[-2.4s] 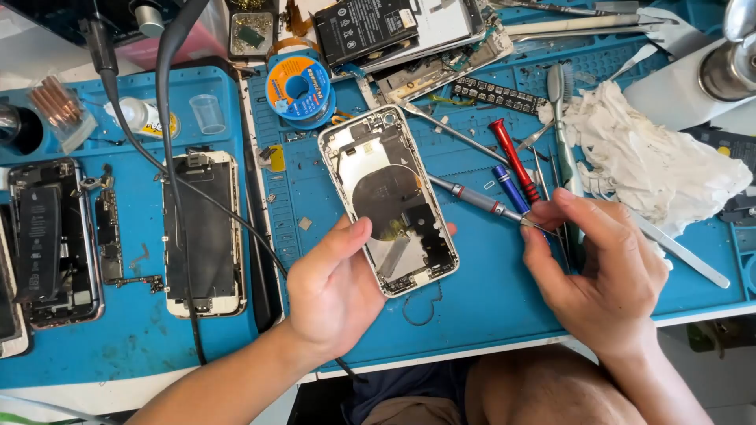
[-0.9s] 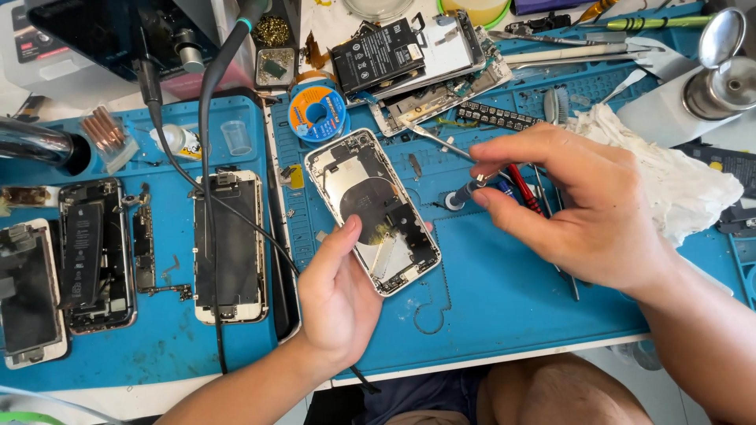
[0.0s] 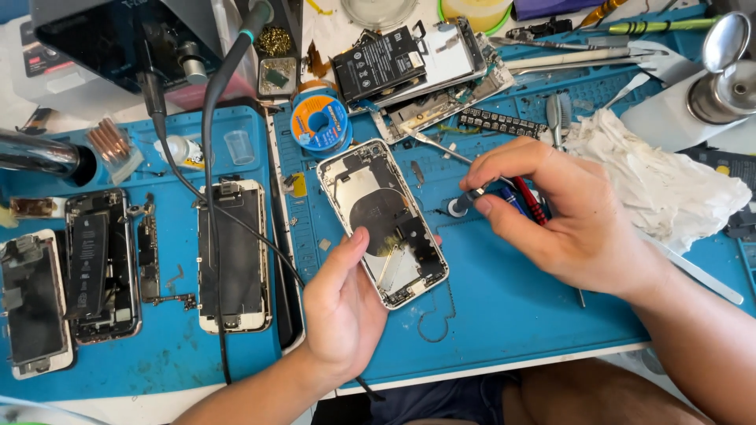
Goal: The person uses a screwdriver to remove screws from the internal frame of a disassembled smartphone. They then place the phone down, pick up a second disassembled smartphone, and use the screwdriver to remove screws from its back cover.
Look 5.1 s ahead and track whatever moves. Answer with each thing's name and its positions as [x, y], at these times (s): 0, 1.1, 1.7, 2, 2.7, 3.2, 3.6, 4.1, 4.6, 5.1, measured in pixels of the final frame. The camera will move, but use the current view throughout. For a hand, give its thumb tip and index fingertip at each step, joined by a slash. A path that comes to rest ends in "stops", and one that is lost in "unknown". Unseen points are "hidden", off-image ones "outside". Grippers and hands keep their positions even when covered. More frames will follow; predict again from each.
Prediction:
white phone housing with round black coil: [383, 223] [419, 241] stops
left hand: [361, 238]/[382, 224] [438, 290]/[449, 241] stops
right hand: [481, 201]/[474, 179] [490, 206]/[469, 190] [480, 204]/[467, 186] [480, 204]/[467, 186] [479, 205]/[469, 184] [477, 206]/[464, 182] [477, 218]/[465, 191] [483, 209]/[467, 189] [482, 203]/[466, 180] [481, 198]/[470, 172]

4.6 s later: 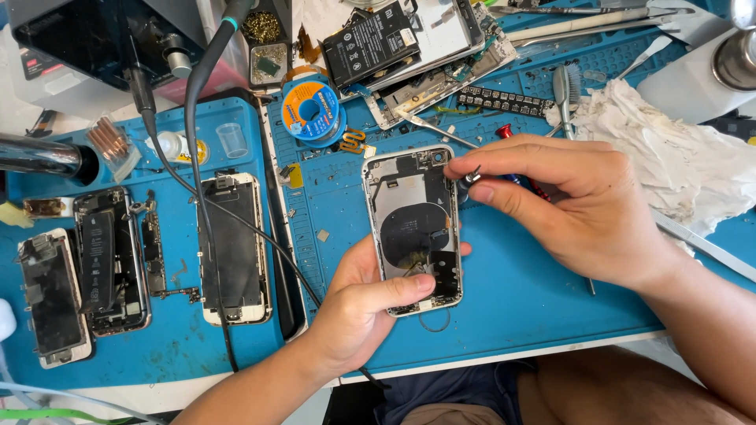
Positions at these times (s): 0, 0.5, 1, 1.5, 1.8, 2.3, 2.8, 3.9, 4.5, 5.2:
gray precision screwdriver: [468, 183] [466, 180] [465, 182] [466, 186] [466, 188] [464, 193] [466, 200] [471, 197] [470, 196] [478, 189]
left hand: [432, 282]/[445, 228] [432, 282]/[443, 228] [431, 280]/[442, 224] [433, 279]/[443, 211] [433, 278]/[445, 209] [431, 278]/[441, 210] [430, 278]/[442, 217] [436, 290]/[449, 215] stops
right hand: [477, 189]/[460, 165] [476, 183]/[463, 156] [474, 180]/[478, 157] [483, 188]/[486, 150] [483, 186]/[484, 148] [481, 197]/[480, 162] [480, 201]/[469, 186] [476, 205]/[474, 187] [477, 204]/[474, 183] [474, 200]/[501, 169]

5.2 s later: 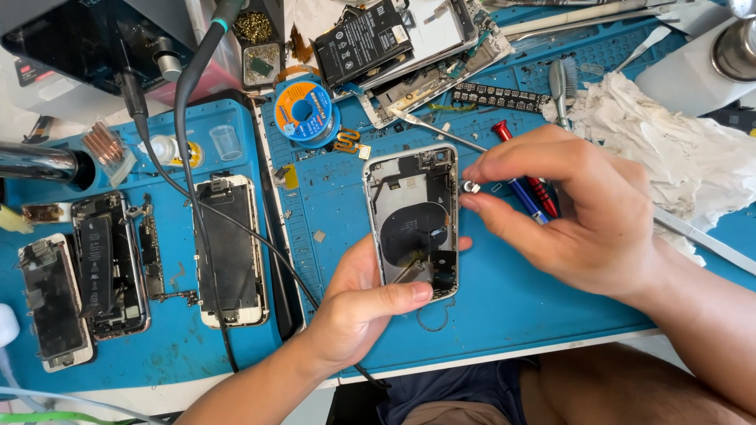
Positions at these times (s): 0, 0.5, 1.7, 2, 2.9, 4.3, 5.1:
right hand: [466, 199]/[492, 167] [471, 181]/[490, 165] [469, 186]/[484, 186] [468, 187]/[491, 161] [467, 185]/[482, 168] [476, 180]/[478, 185] [474, 185]/[493, 150]

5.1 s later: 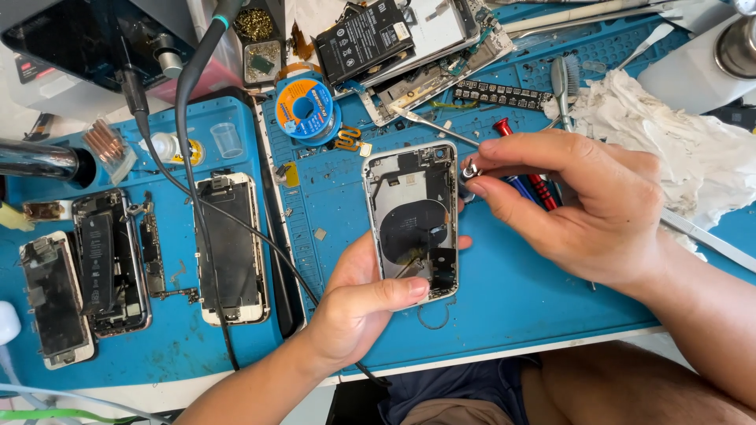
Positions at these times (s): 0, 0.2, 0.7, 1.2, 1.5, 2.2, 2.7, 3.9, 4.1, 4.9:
right hand: [476, 182]/[495, 147] [476, 184]/[496, 145] [474, 189]/[488, 166] [462, 189]/[482, 172] [469, 182]/[491, 175] [466, 183]/[493, 162] [468, 185]/[497, 163] [467, 186]/[487, 177] [471, 185]/[491, 180] [467, 188]/[496, 166]

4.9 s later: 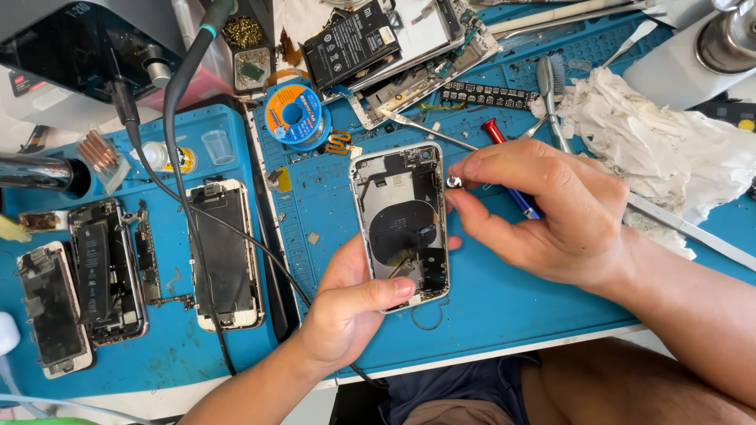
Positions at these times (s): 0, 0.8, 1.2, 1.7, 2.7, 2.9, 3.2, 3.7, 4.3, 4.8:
gray precision screwdriver: [454, 183] [446, 185] [448, 181] [453, 179] [456, 177] [457, 176] [460, 174] [465, 178] [459, 189] [398, 178]
left hand: [411, 284]/[432, 216] [407, 288]/[430, 211] [406, 286]/[432, 208] [407, 289]/[430, 211] [408, 290]/[431, 212] [408, 288]/[431, 211] [407, 290]/[433, 213] [407, 288]/[431, 213] [401, 289]/[425, 216] [400, 263]/[431, 221]
right hand: [450, 190]/[476, 168] [453, 187]/[464, 174] [458, 179]/[463, 168] [454, 185]/[470, 174] [457, 184]/[477, 171] [456, 183]/[476, 175] [462, 183]/[465, 184] [459, 185]/[475, 173] [451, 186]/[462, 163] [486, 170]/[477, 93]

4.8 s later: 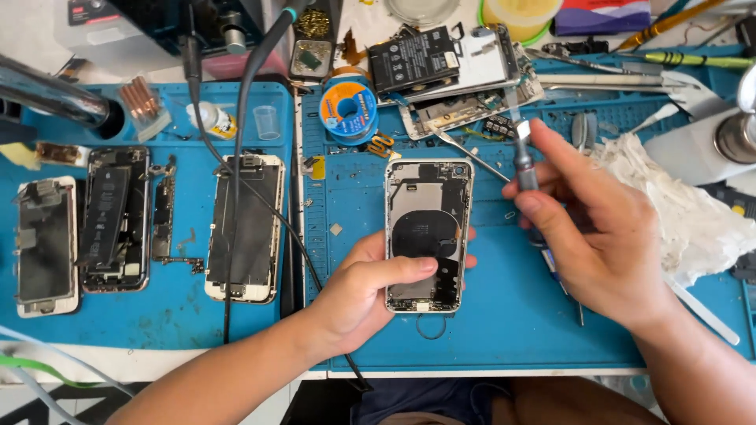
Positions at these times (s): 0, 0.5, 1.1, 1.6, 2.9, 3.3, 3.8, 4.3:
white phone housing with round black coil: [428, 235] [419, 238] [400, 241] [395, 300] [29, 281] stops
gray precision screwdriver: [527, 177] [542, 182] [473, 233] stops
white phone screen assembly: [247, 228] [247, 228] [247, 228] [247, 228] [247, 228] [251, 217] [232, 226] [108, 244]
left hand: [435, 265]/[463, 234] [434, 279]/[455, 228] [430, 267]/[444, 225] [407, 337]/[371, 239] [245, 260]/[224, 219] [269, 256]/[245, 246] [264, 250]/[208, 214] [108, 259]/[70, 219]
right hand: [529, 197]/[539, 128] [524, 184]/[518, 147] [481, 219]/[460, 193] [480, 239]/[476, 209] [479, 257]/[456, 208] [484, 260]/[459, 214] stops

